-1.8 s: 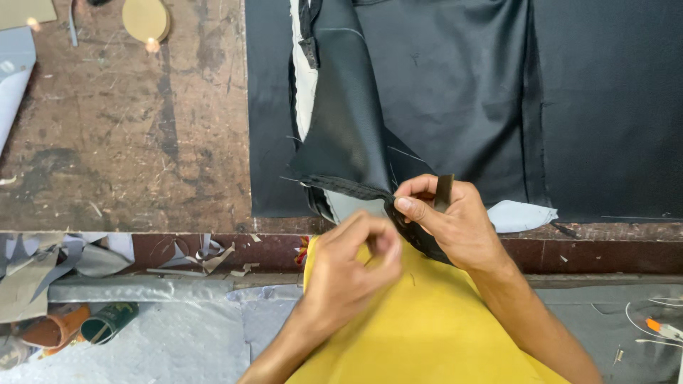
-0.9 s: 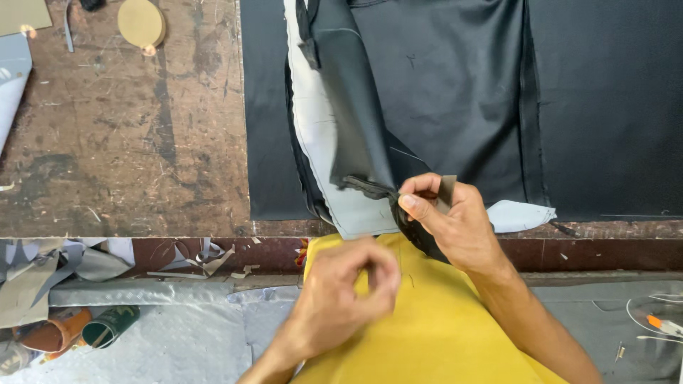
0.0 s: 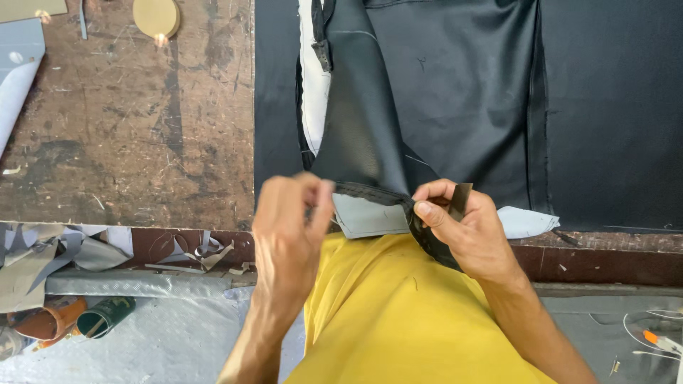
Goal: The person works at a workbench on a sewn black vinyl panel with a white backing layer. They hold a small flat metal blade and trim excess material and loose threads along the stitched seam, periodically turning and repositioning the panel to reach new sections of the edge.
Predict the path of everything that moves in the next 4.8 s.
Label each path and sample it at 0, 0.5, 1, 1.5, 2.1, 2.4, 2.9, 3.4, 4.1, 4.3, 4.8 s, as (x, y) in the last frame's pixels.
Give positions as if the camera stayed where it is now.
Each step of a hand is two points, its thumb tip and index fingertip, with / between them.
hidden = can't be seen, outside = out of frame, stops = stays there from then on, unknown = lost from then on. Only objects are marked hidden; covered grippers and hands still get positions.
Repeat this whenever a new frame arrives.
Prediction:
small flat metal blade: (459, 201) (448, 203) (458, 191) (462, 189) (460, 197) (456, 198) (472, 192) (449, 212) (427, 197) (429, 191) (420, 197)
left hand: (340, 191)/(332, 186) (390, 220)/(390, 208) (402, 239)/(390, 219) (373, 249)/(371, 244) (390, 211)/(386, 197) (394, 210)/(390, 199) (387, 217)/(379, 210) (381, 212)/(371, 209) (375, 215)/(370, 205) (361, 219)/(356, 215) (355, 202)/(352, 200)
right hand: (420, 205)/(414, 203) (413, 213)/(406, 216) (423, 198)/(418, 202) (423, 191)/(418, 190) (423, 202)/(417, 200) (419, 203)/(414, 201) (440, 197)/(432, 197) (405, 210)/(405, 194) (391, 205)/(386, 203) (391, 197)/(390, 195) (383, 203)/(382, 198)

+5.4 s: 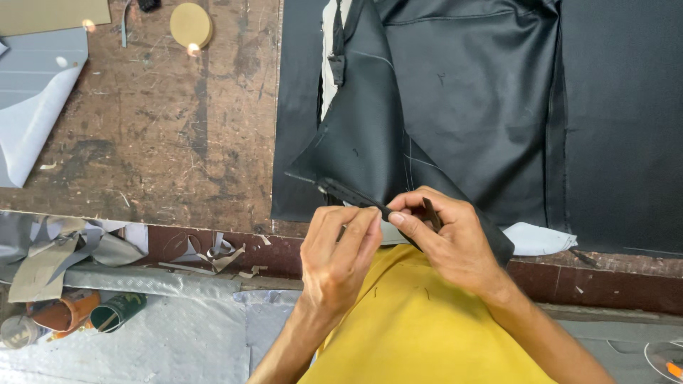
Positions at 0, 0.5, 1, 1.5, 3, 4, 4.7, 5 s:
small flat metal blade: (432, 213) (430, 214) (430, 215) (432, 214) (414, 234) (416, 237) (417, 237) (424, 234)
left hand: (375, 220)/(373, 208) (362, 216)/(354, 199) (364, 226)/(356, 211) (345, 212)/(335, 211) (343, 201)/(344, 194) (330, 199)/(331, 194) (322, 195)/(321, 184) (267, 179)/(276, 180)
right hand: (395, 217)/(391, 211) (393, 219)/(389, 212) (392, 217)/(389, 210) (396, 216)/(392, 208) (395, 228)/(389, 220) (396, 231)/(391, 221) (394, 229)/(394, 220) (401, 226)/(401, 218)

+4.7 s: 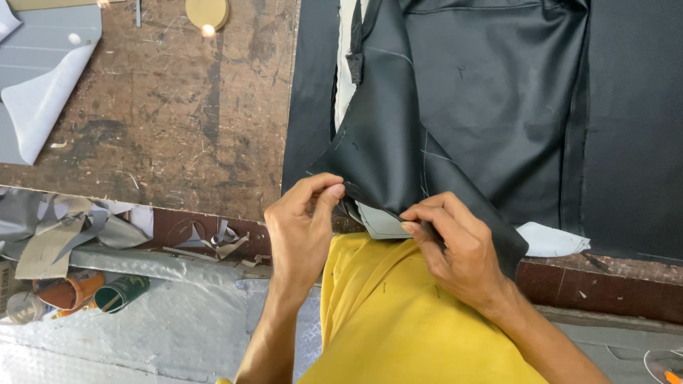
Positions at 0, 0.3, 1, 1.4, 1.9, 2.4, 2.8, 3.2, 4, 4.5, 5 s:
small flat metal blade: (434, 233) (441, 230) (440, 226) (438, 227) (443, 223) (447, 222) (448, 221) (449, 220) (454, 209) (448, 211) (457, 209)
left hand: (338, 185)/(337, 174) (283, 166)/(292, 168) (334, 195)/(331, 180) (358, 197)/(354, 184) (349, 188)/(336, 187) (352, 199)/(361, 184) (358, 201)/(363, 185) (364, 204)/(366, 192) (365, 198)/(362, 182) (375, 197)/(373, 189) (312, 163)/(305, 170)
right hand: (410, 224)/(411, 214) (417, 220)/(418, 212) (414, 217)/(416, 209) (415, 218)/(415, 210) (418, 214)/(419, 208) (420, 214)/(422, 207) (419, 214)/(419, 206) (419, 214)/(419, 205) (425, 203)/(426, 197) (422, 204)/(421, 197) (428, 203)/(430, 196)

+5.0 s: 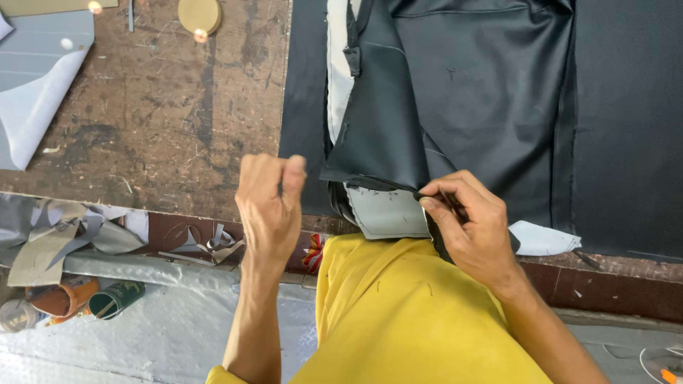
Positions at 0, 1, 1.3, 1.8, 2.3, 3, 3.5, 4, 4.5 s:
small flat metal blade: (454, 206) (464, 214) (461, 215) (450, 224) (455, 223) (467, 225) (483, 225) (487, 225) (484, 230)
left hand: (308, 163)/(301, 170) (324, 164)/(323, 156) (322, 152)/(313, 127) (341, 142)/(343, 144) (334, 144)/(325, 132) (305, 105)/(296, 118) (364, 89)/(362, 79) (352, 86)/(365, 90) (371, 107)/(354, 100)
right hand: (424, 201)/(426, 194) (435, 205)/(434, 199) (432, 208)/(433, 202) (424, 214)/(423, 207) (431, 213)/(431, 207) (443, 215)/(444, 210) (459, 217)/(460, 212) (466, 219)/(467, 213) (462, 222)/(465, 216)

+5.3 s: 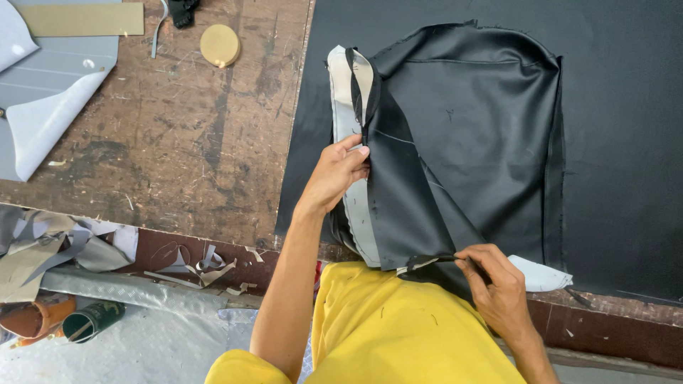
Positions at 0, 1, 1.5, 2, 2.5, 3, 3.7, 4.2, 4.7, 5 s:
black vinyl panel with white backing: (444, 156) (424, 162) (430, 163) (432, 165) (438, 165) (439, 167) (436, 165) (432, 162) stops
small flat metal blade: (480, 271) (550, 248) (539, 250) (540, 248) (539, 248) (540, 250) (539, 248) (539, 249) stops
left hand: (365, 149)/(370, 135) (261, 156)/(251, 133) (283, 170)/(269, 162) (293, 173)/(266, 159) (373, 166)/(354, 151) (401, 227)/(395, 196) (367, 204)/(379, 186) (286, 130)/(271, 124) (267, 132)/(263, 133) (283, 190)/(275, 176)
right hand: (461, 262)/(462, 256) (530, 238)/(538, 230) (514, 243)/(535, 238) stops

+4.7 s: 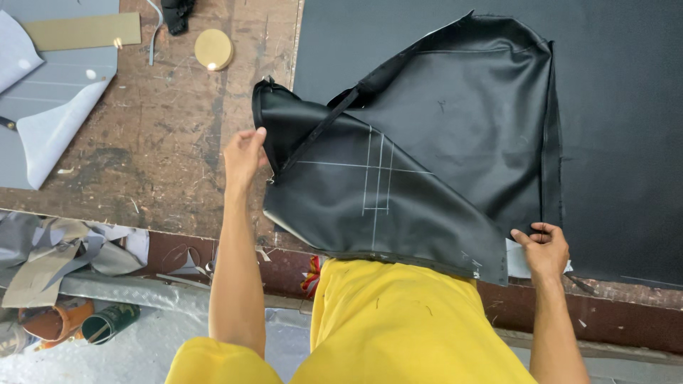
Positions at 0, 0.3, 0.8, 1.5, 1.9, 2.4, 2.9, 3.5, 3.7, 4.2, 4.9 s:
black vinyl panel with white backing: (424, 150) (425, 152) (425, 151) (423, 151) (424, 150) (420, 152) (428, 129) (422, 132) (425, 132) (420, 133) (425, 141)
small flat metal blade: (541, 236) (545, 238) (545, 237) (545, 237) (542, 237) (553, 235) (580, 263) (532, 265) (532, 264) (532, 263) (558, 265)
left hand: (263, 130)/(259, 132) (282, 187)/(274, 174) (274, 179)/(272, 171) (268, 180)/(257, 170) (267, 181)/(258, 173) (309, 143)/(316, 137) (498, 34)/(493, 34) (445, 227)/(446, 218) (462, 234)/(471, 215) (479, 225)/(480, 217) (426, 194)/(427, 189)
right hand: (514, 234)/(534, 229) (516, 235)/(537, 229) (517, 235)/(538, 228) (517, 234)/(537, 228) (515, 233)/(537, 227) (527, 236)/(538, 224) (553, 255)/(569, 245) (499, 255)/(526, 248) (498, 256)/(525, 248) (498, 255)/(524, 246) (530, 268)/(550, 251)

